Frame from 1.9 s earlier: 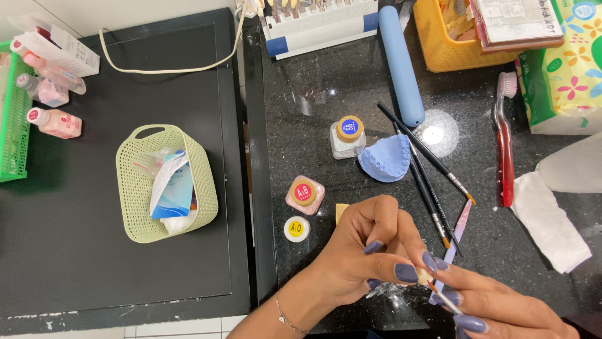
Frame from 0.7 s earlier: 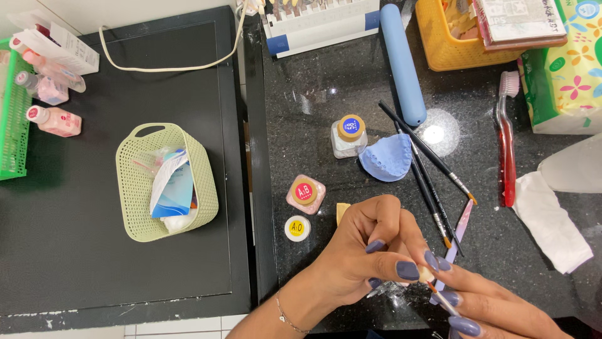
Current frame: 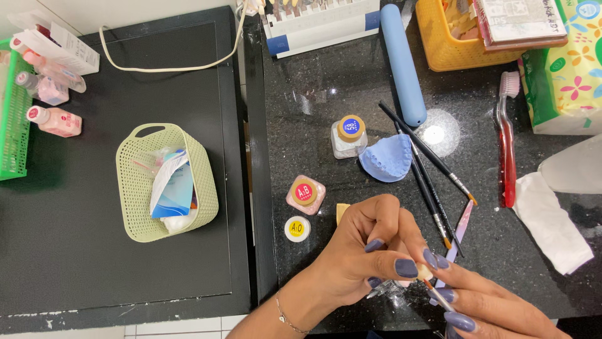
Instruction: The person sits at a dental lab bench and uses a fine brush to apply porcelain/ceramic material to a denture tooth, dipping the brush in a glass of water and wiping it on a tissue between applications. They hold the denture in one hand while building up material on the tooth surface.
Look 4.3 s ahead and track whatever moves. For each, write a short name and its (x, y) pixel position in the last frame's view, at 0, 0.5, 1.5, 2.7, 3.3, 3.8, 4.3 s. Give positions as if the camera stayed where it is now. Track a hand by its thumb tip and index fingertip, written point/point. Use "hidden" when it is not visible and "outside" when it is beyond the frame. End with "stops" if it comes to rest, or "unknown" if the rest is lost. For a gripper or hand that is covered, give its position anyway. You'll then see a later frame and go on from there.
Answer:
small ivory denture tooth: (424, 272) (425, 277) (426, 280) (423, 281) (426, 285) stops
fine brush with dark handle and silver ferrule: (445, 303) (450, 310) (456, 308) (454, 306) (471, 308) (467, 313) (466, 314)
right hand: (477, 334)/(460, 298) (480, 332)/(460, 302) (470, 323)/(468, 303) (464, 328)/(469, 312) (475, 309)/(479, 290) (488, 320)/(471, 301) (482, 317)/(462, 292)

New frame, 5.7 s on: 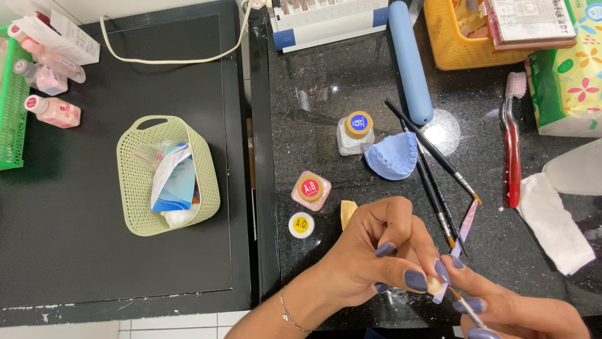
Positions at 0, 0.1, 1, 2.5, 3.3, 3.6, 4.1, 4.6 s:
fine brush with dark handle and silver ferrule: (472, 314) (468, 314) (466, 317) (470, 314) (462, 317) (458, 317) (461, 317) (465, 321)
right hand: (498, 317)/(479, 292) (495, 312)/(474, 287) (488, 311)/(465, 291) (491, 322)/(480, 316) (491, 336)/(480, 325) outside/(483, 332) (490, 332)/(480, 319) (482, 333)/(473, 320)

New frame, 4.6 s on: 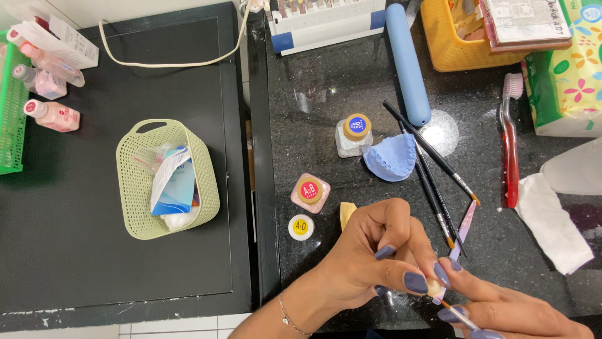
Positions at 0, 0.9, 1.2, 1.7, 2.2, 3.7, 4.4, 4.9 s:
small ivory denture tooth: (434, 288) (434, 286) (433, 285) (424, 275) (405, 249) (361, 215) (369, 218) (369, 217)
fine brush with dark handle and silver ferrule: (466, 321) (459, 320) (460, 317) (527, 315) hidden outside outside outside
left hand: (416, 279)/(374, 256) (417, 277)/(375, 257) (417, 275)/(375, 254) (410, 268)/(376, 247) (397, 241)/(363, 222) (354, 210)/(331, 201) (359, 212)/(335, 204) (360, 212)/(335, 204)
right hand: (482, 333)/(474, 321) (486, 331)/(484, 329) (482, 331)/(475, 323) (511, 324)/(503, 313) outside outside outside outside

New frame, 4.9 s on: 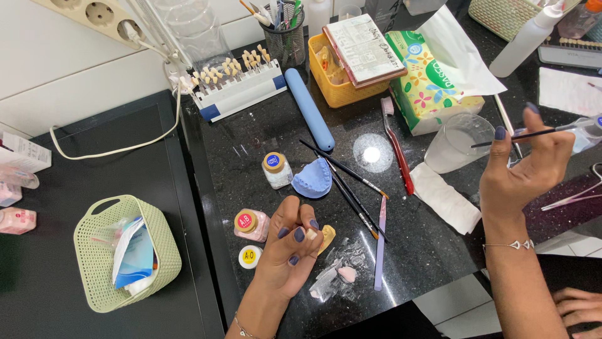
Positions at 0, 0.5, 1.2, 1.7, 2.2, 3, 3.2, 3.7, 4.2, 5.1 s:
fine brush with dark handle and silver ferrule: (529, 135) (537, 138) (545, 148) (540, 152) (527, 131) (499, 142) (491, 144) (493, 144) (487, 144) (491, 137)
right hand: (502, 139)/(521, 123) (511, 138)/(542, 124) (574, 153)/(575, 152) (570, 139)/(578, 138) (529, 130)/(551, 114) (509, 133)/(519, 127) (503, 131)/(513, 126) (503, 130)/(512, 121) (487, 133)/(502, 122) (491, 133)/(521, 119)

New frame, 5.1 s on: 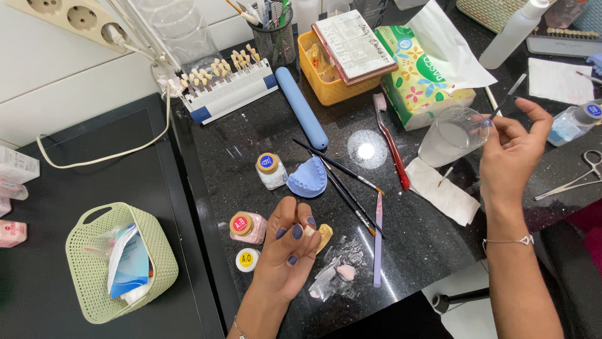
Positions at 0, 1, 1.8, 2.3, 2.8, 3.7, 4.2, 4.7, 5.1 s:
small ivory denture tooth: (309, 231) (331, 233) (357, 282) (361, 291) (364, 278) (365, 273) (366, 277) (355, 258) (352, 243)
fine brush with dark handle and silver ferrule: (483, 129) (481, 284) (400, 287) (430, 307) (424, 310) (411, 304) (425, 307) (420, 295) (408, 281)
left hand: (296, 228)/(282, 233) (319, 231)/(298, 233) (343, 275)/(317, 261) (345, 278)/(319, 267) (349, 272)/(318, 262) (352, 268)/(317, 260) (351, 270)/(318, 263) (338, 252)/(320, 253) (334, 237)/(317, 246)
right hand: (483, 125)/(512, 110) (517, 279)/(512, 271) (414, 308)/(409, 288) (443, 302)/(424, 300) (440, 304)/(421, 299) (446, 308)/(424, 293) (445, 302)/(426, 291) (437, 296)/(437, 305) (409, 293)/(407, 266)

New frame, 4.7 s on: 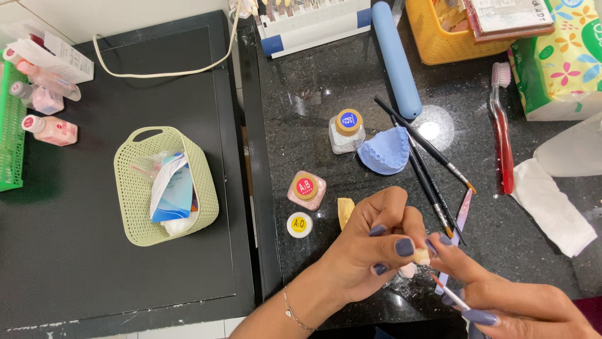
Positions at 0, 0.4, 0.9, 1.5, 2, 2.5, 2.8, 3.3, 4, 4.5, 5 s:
small ivory denture tooth: (421, 256) (422, 238) (422, 237) (424, 240) (423, 241) (422, 237) (420, 234) (419, 234) (421, 228) stops
fine brush with dark handle and silver ferrule: (460, 302) (474, 296) (473, 297) (480, 296) (482, 296) (476, 293) (477, 295) (476, 292) (477, 289) (482, 291) (490, 291)
left hand: (406, 246)/(375, 236) (406, 228)/(374, 227) (407, 228)/(373, 226) (410, 233)/(372, 226) (407, 235)/(371, 227) (406, 228)/(371, 227) (403, 225)/(372, 222) (404, 224)/(372, 223) (406, 222)/(371, 221) stops
right hand: (483, 311)/(477, 318) (469, 307)/(478, 281) (461, 310)/(465, 280) (469, 309)/(486, 279) (468, 311)/(473, 283) (460, 294)/(458, 274) (455, 295)/(469, 268) (461, 293)/(470, 275) (461, 279)/(460, 269) (469, 285)/(486, 271) (477, 284)/(494, 272)

